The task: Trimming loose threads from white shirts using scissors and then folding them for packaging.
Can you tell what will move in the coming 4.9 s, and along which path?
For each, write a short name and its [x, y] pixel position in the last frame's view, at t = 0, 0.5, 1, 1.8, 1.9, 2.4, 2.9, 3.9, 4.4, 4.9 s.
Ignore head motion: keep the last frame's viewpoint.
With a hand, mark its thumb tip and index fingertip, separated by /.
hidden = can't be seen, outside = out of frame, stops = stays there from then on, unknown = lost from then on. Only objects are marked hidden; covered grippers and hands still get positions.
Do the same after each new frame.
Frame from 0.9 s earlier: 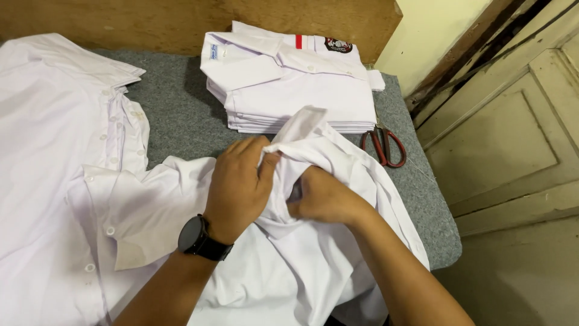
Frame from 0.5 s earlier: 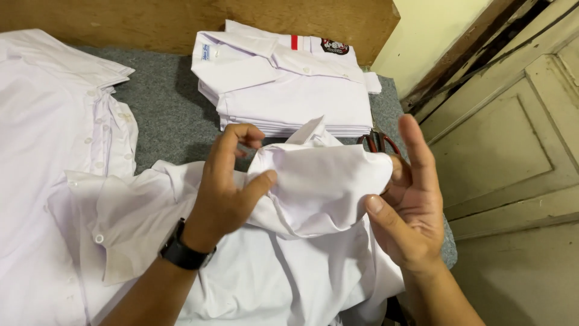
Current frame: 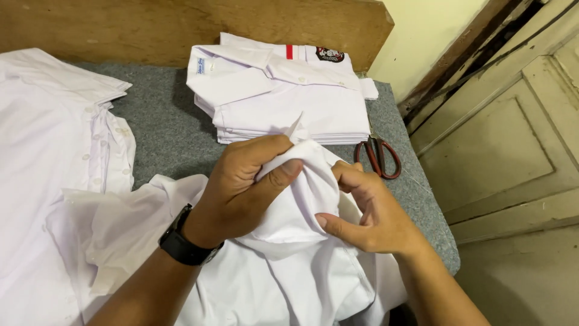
unfolded white shirt: [285, 235] [290, 226] [284, 218] [275, 218] [276, 218] [276, 218] [275, 210] [278, 226] [286, 212] [274, 222]
left hand: [298, 161]/[274, 180] [314, 203]/[292, 193] [299, 174]/[275, 186] [285, 173]/[285, 180] [280, 167]/[277, 174] [281, 173]/[278, 179] [267, 197]/[286, 170] [287, 190]/[265, 212] [278, 195]/[259, 221] [268, 183]/[269, 184]
right hand: [319, 216]/[330, 198] [309, 207]/[332, 179] [306, 224]/[323, 183] [303, 219]/[315, 179] [306, 219]/[318, 177] [307, 223]/[313, 191] [334, 234]/[323, 218] [402, 232]/[402, 240] [393, 244]/[419, 274] [294, 284]/[299, 270]

